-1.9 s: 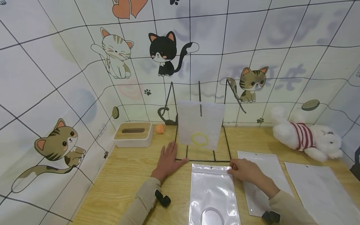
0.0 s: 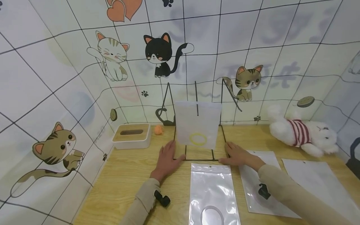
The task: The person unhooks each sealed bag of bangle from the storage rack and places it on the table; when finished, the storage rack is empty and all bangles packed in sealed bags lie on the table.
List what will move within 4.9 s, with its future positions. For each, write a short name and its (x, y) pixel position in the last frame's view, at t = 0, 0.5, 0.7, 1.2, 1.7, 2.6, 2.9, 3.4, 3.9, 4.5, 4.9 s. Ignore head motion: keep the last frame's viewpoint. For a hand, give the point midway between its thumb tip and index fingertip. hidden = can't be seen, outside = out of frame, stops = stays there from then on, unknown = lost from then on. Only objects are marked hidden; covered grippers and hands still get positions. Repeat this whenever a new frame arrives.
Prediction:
sealed bag with yellow bangle: (197, 124) (197, 124) (197, 124) (197, 124) (197, 124) (197, 125) (196, 127) (196, 130) (196, 135) (197, 141) (190, 148)
left hand: (182, 148) (179, 146) (179, 143) (178, 127) (179, 121) (184, 119) (184, 119) (182, 121) (180, 126) (181, 131) (172, 136)

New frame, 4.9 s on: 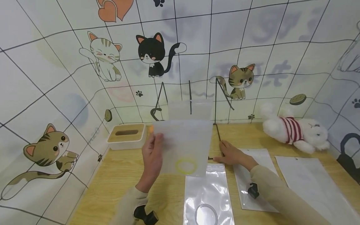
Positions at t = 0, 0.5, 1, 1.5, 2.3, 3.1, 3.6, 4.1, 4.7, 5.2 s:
sealed bag with yellow bangle: (183, 148) (162, 159) (143, 169) (142, 182) (136, 187) (122, 182) (122, 182) (118, 182) stops
sealed bag with pink bangle: (191, 112) (191, 112) (191, 112) (191, 112) (191, 112) (191, 112) (191, 112) (191, 112) (191, 112) (193, 121)
left hand: (165, 135) (143, 148) (126, 152) (132, 161) (127, 165) (109, 164) (110, 164) (118, 157) (166, 136) (173, 120)

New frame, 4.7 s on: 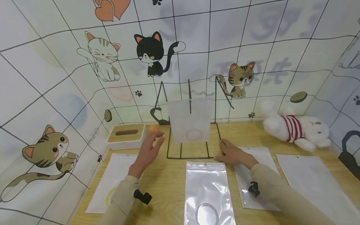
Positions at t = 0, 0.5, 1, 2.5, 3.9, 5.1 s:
sealed bag with pink bangle: (190, 121) (191, 121) (192, 122) (193, 133) (160, 163) (156, 190)
left hand: (166, 136) (173, 119) (181, 112) (177, 123) (147, 149) (146, 168)

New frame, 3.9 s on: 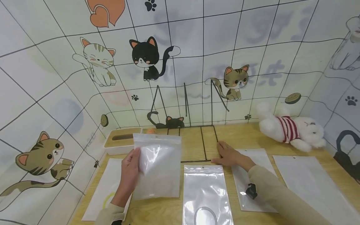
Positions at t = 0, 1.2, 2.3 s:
sealed bag with pink bangle: (157, 166) (154, 194) (158, 199)
left hand: (143, 153) (143, 172) (149, 187)

